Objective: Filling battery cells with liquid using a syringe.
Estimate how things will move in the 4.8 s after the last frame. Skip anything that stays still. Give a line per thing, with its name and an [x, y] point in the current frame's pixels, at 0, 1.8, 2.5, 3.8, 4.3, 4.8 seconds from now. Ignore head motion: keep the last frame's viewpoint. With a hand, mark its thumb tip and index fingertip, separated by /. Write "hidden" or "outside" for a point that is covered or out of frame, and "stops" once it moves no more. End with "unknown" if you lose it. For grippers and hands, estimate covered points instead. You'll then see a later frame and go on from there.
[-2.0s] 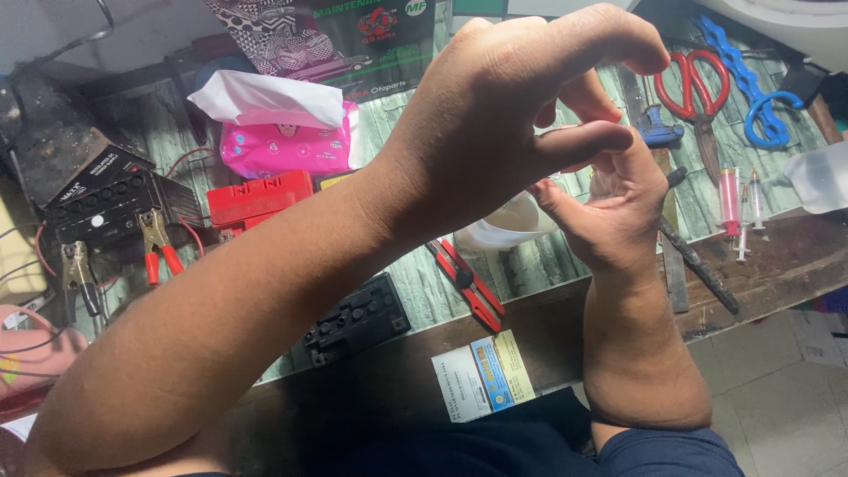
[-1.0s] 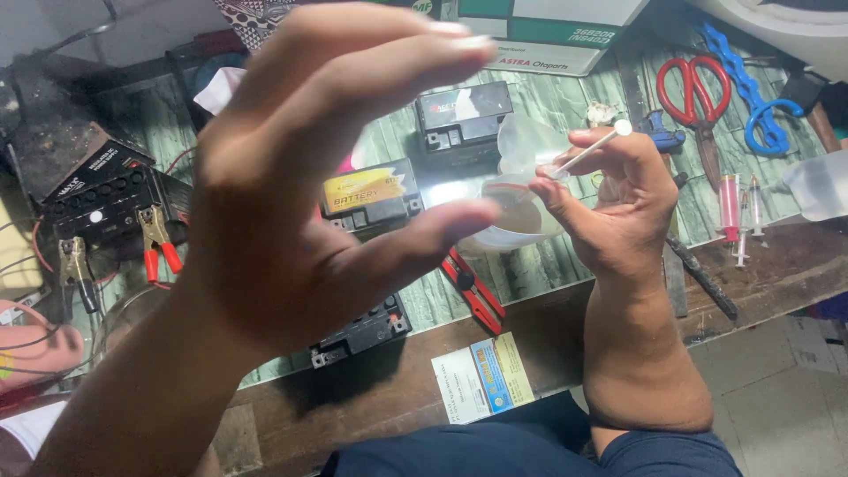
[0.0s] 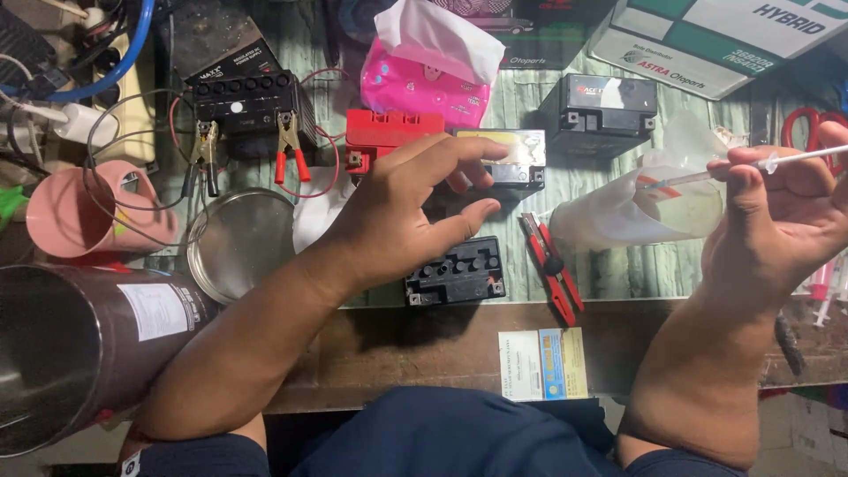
thin clear syringe with white plunger: [766, 164] [704, 259] [576, 248] [529, 246] stops
left hand: [490, 209]/[502, 158] [439, 311]/[425, 236] [414, 295]/[427, 242] [404, 294]/[426, 237] [405, 295]/[426, 238] [420, 296]/[427, 237]
right hand: [735, 165]/[820, 131] [766, 296]/[711, 255] [588, 234]/[663, 214] [523, 247]/[617, 214] [520, 251]/[618, 223] [519, 246]/[620, 210]

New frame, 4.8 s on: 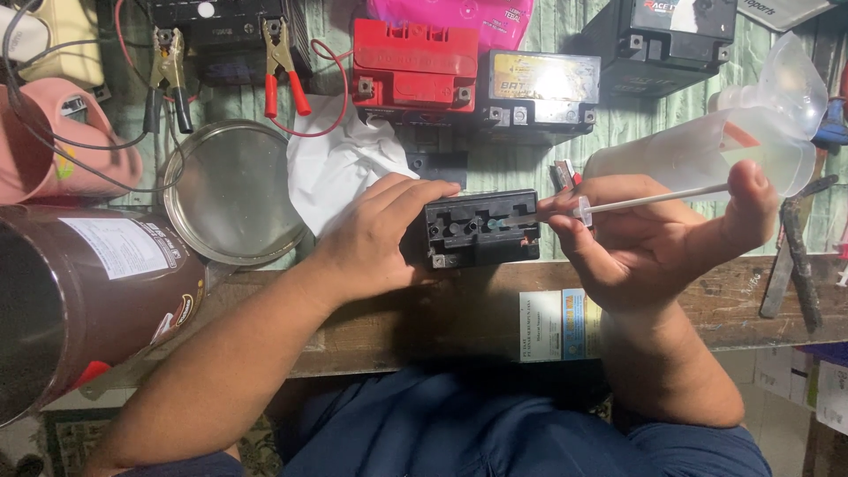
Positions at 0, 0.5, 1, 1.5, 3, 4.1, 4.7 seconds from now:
right hand: [568, 204]/[728, 165] [561, 212]/[714, 183] [563, 212]/[704, 181] [564, 208]/[694, 172] [562, 208]/[670, 193] [572, 214]/[664, 205] [577, 216]/[662, 206]

